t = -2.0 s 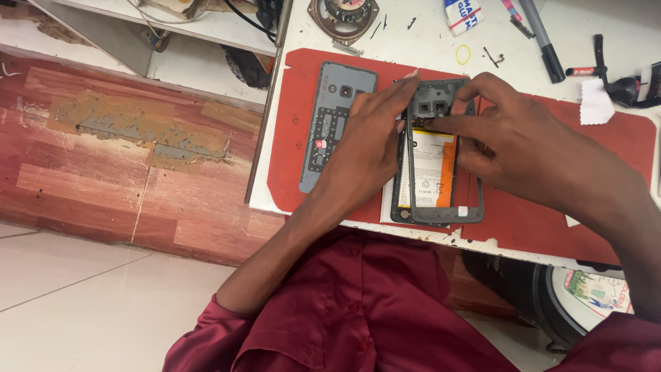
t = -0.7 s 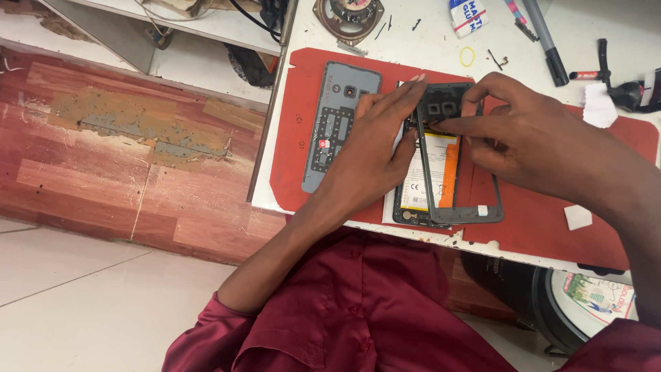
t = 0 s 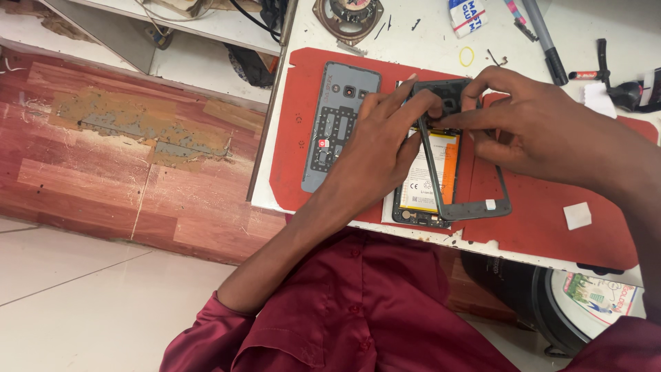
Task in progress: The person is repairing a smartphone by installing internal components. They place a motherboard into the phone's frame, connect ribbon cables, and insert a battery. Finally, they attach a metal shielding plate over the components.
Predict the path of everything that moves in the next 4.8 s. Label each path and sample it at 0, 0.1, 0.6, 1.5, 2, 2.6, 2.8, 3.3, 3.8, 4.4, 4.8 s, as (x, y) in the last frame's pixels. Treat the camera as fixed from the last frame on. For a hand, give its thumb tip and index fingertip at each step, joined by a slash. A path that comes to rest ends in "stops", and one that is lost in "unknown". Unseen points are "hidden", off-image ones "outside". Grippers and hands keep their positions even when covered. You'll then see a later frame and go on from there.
dark phone midframe with camera cutouts: (460, 148) (461, 149) (463, 152) (457, 150) (456, 150) (455, 152) (454, 154) (456, 153) (454, 154) (450, 153) (445, 158)
left hand: (414, 137)/(436, 105) (415, 138)/(435, 108) (419, 141)/(435, 108) (413, 140)/(431, 106) (412, 138)/(429, 107) (412, 139)/(428, 107) (412, 139)/(428, 108) (411, 138)/(427, 107) (408, 134)/(427, 109) (401, 130)/(426, 110) (400, 132)/(426, 112)
right hand: (484, 146)/(447, 126) (483, 147)/(444, 126) (493, 148)/(471, 130) (486, 149)/(450, 128) (480, 149)/(448, 128) (483, 150)/(451, 128) (480, 151)/(445, 128) (478, 152)/(444, 128) (469, 154)/(433, 127) (469, 158)/(439, 129) (474, 162)/(439, 131)

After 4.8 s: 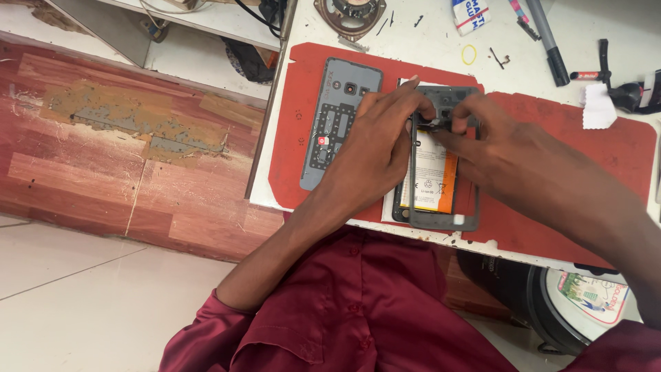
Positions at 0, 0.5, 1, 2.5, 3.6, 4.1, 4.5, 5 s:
left hand: (401, 132)/(427, 112) (400, 139)/(433, 111) (399, 137)/(432, 106) (419, 150)/(427, 113) (422, 162)/(425, 124) stops
right hand: (474, 163)/(439, 132) (463, 159)/(435, 135) (459, 157)/(441, 134) (459, 153)/(454, 130) (461, 160)/(456, 139) (467, 158)/(466, 141) (470, 160)/(458, 137) (460, 162)/(445, 137)

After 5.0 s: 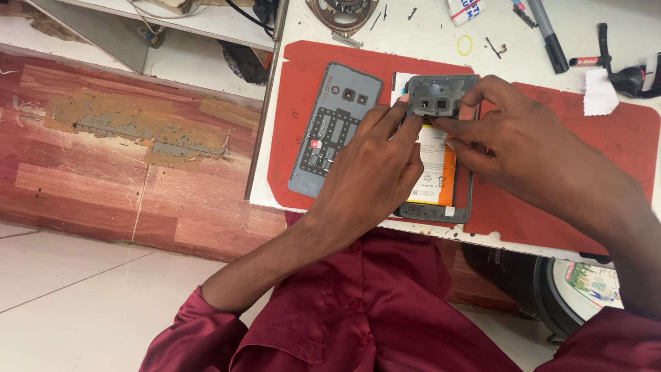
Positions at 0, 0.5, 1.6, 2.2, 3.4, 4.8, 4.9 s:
dark phone midframe with camera cutouts: (438, 148) (437, 147) (432, 147) (432, 148) (465, 153) (519, 169) (516, 160)
opened smartphone with battery: (432, 155) (432, 155) (432, 155) (431, 153) (462, 159) (502, 170) (500, 161)
white paper sleeve: (400, 85) (400, 85) (400, 85) (400, 85) (437, 116) (520, 153) (517, 144)
left hand: (413, 153)/(413, 116) (411, 152)/(412, 116) (409, 150)/(411, 116) (415, 156)/(413, 117) (425, 223)/(437, 104) (463, 145)/(477, 126) (465, 141)/(476, 120)
right hand: (452, 154)/(437, 129) (453, 155)/(436, 129) (451, 148)/(429, 124) (455, 149)/(473, 88) (519, 107)/(504, 94) (563, 183)/(540, 150) (556, 176)/(541, 133)

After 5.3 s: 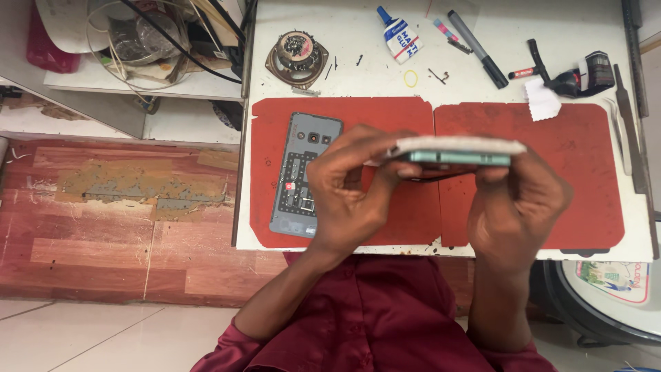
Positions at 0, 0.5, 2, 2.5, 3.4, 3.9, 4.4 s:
dark phone midframe with camera cutouts: (454, 161) (432, 142) (353, 153) (349, 161) (356, 174) (380, 178) (416, 133)
opened smartphone with battery: (454, 159) (430, 147) (355, 149) (350, 158) (356, 171) (381, 173) (417, 136)
white paper sleeve: (456, 146) (397, 111) (355, 130) (347, 145) (364, 158) (401, 161) (389, 144)
left hand: (409, 160)/(410, 137) (401, 145)/(402, 129) (334, 144)/(324, 115) (352, 149)/(344, 138) (359, 167)/(351, 148) (365, 173)/(361, 145) (358, 137)/(377, 108)
right hand: (493, 163)/(473, 147) (463, 137)/(441, 137) (430, 191)/(423, 170) (399, 195)/(404, 165) (405, 193)/(413, 170) (423, 192)/(421, 173) (461, 163)/(432, 176)

